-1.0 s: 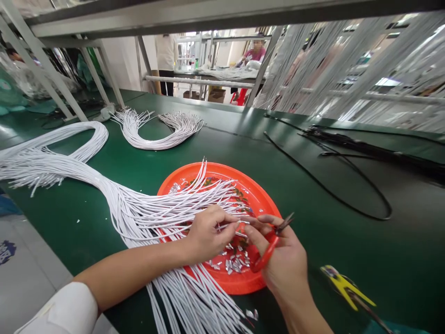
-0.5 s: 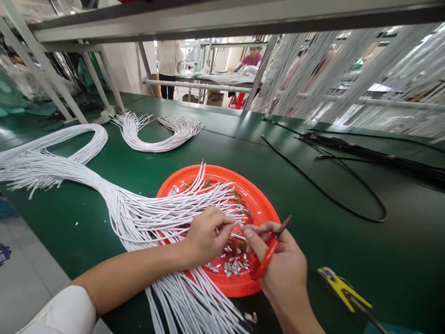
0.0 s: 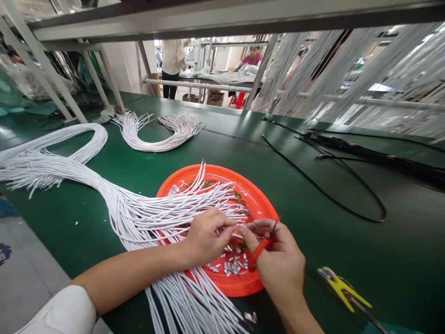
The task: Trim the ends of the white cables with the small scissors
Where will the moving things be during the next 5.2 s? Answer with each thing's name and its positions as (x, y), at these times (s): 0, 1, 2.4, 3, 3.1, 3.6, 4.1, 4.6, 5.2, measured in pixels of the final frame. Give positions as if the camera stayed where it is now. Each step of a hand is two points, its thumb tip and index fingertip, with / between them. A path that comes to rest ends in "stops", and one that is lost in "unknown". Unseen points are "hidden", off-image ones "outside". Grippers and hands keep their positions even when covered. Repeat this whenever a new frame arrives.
small red-handled scissors: (265, 244) (276, 230) (268, 240) (243, 245) stops
white cable: hidden (237, 282) (239, 229) (232, 220) (233, 221) (235, 225) (235, 225) (235, 225) (232, 222)
left hand: (233, 226)/(237, 227) (239, 275)/(243, 275) (234, 230)/(240, 233) (230, 221)/(235, 224) (230, 222)/(235, 224) (232, 226)/(238, 231) (232, 227)/(238, 234) (231, 227)/(238, 231) (228, 223)/(234, 224)
right hand: (240, 229)/(255, 225) (263, 221)/(267, 217) (244, 227)/(254, 225) (231, 235)/(231, 237) (230, 235)/(230, 235) (232, 235)/(231, 236) (232, 235)/(233, 238) stops

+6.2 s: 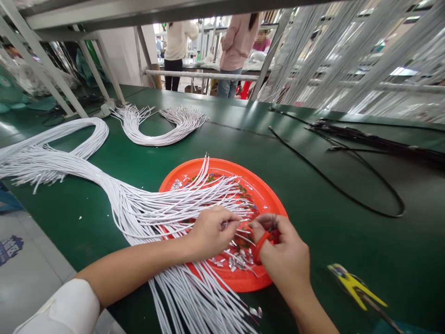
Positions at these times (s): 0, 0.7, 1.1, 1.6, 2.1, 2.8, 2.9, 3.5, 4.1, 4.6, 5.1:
small red-handled scissors: (266, 236) (258, 244) (275, 239) (277, 235) (268, 238) (275, 231) (274, 235) (297, 233) (262, 235) (278, 241) (290, 242)
white cable: (241, 221) (242, 231) (246, 235) (241, 215) (241, 220) (241, 214) (241, 215) (242, 235) hidden hidden hidden
white cable: hidden hidden hidden hidden hidden hidden hidden hidden (242, 302) (251, 226) (253, 224)
left hand: (238, 222)/(243, 226) (231, 234)/(241, 238) (238, 231)/(248, 236) (236, 219)/(240, 221) (235, 221)/(240, 224) (235, 219)/(239, 224) (234, 220)/(239, 226) (239, 241)/(243, 248) (248, 299)/(243, 287) (245, 225)/(255, 220) (247, 224)/(254, 227)
right hand: (253, 223)/(256, 223) (254, 238)/(248, 232) (252, 234)/(263, 232) (250, 221)/(262, 218) (243, 224)/(259, 226) (259, 217)/(264, 215) (252, 220)/(258, 215) (275, 213)/(286, 214) (260, 237)/(252, 228) (260, 230)/(261, 223) (263, 226)/(271, 221)

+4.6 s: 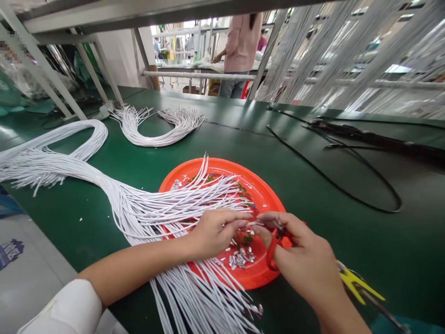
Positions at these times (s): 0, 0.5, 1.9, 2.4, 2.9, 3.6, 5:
small red-handled scissors: (277, 238) (289, 239) (279, 237) (276, 234) (252, 237) (248, 237) (267, 239)
white cable: (250, 224) (251, 222) (248, 223) (248, 220) (243, 216) (243, 220) (244, 219)
left hand: (244, 222)/(254, 218) (246, 222)/(253, 224) (246, 224)/(249, 229) (243, 222)/(247, 227) (239, 217)/(244, 220) stops
right hand: (259, 227)/(260, 221) (262, 223)/(270, 218) (256, 221)/(269, 225) (257, 219)/(266, 224) (239, 227)/(240, 232) (238, 229)/(239, 232) (250, 223)/(255, 221)

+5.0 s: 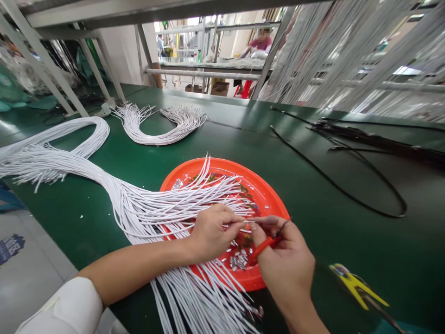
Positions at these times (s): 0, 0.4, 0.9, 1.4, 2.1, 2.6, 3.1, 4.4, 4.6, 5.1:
small red-handled scissors: (270, 241) (269, 241) (286, 235) (270, 239) (280, 237) (284, 291) outside (290, 246) (282, 247) (258, 245)
white cable: hidden hidden hidden hidden hidden hidden (248, 299) (250, 226) (249, 228) (246, 224)
left hand: (241, 222)/(246, 222) (242, 225)/(247, 229) (246, 225)/(249, 228) (242, 223)/(247, 226) (250, 230)/(247, 228) (237, 216)/(239, 219) (229, 232)/(230, 232) (244, 227)/(249, 228) (244, 230)/(248, 232) (243, 223)/(246, 227)
right hand: (252, 224)/(258, 222) (254, 225)/(260, 223) (263, 217)/(268, 216) (251, 225)/(258, 223) (260, 224)/(266, 218) (262, 270)/(265, 269) (259, 305)/(263, 297) (263, 230)/(273, 227) (256, 231)/(267, 228) (242, 234)/(246, 233)

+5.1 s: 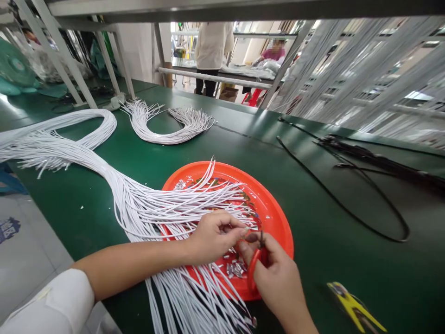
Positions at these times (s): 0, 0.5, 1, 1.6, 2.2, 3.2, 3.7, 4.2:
small red-handled scissors: (259, 253) (252, 253) (251, 251) (278, 256) (271, 258) (277, 250) (290, 262) outside
white cable: (248, 231) (250, 233) (248, 232) (248, 234) (249, 238) (250, 234) (249, 242) hidden
left hand: (245, 230)/(247, 234) (247, 235)/(249, 236) (247, 235)/(248, 237) (245, 236)/(245, 237) (244, 239)/(246, 243) (246, 235)/(247, 243) (245, 229)/(248, 226) (232, 239)/(228, 237)
right hand: (243, 241)/(246, 241) (242, 245)/(240, 245) (240, 243)/(236, 237) (254, 238)/(264, 236) (255, 241)/(262, 243) (257, 237)/(265, 235) (263, 240)/(270, 238) outside

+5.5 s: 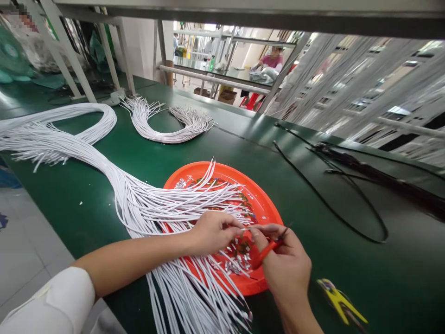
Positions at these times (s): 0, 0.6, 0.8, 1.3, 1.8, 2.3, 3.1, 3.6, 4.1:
small red-handled scissors: (273, 245) (269, 247) (274, 250) (269, 249) (274, 251) (273, 250) (251, 249) (245, 247) (247, 248)
right hand: (253, 229)/(261, 230) (250, 232)/(257, 235) (254, 232)/(263, 235) (252, 234)/(260, 236) (254, 233)/(263, 232) (256, 233)/(262, 235) (241, 238)/(244, 242) (235, 236)/(235, 236) (235, 240)/(235, 243)

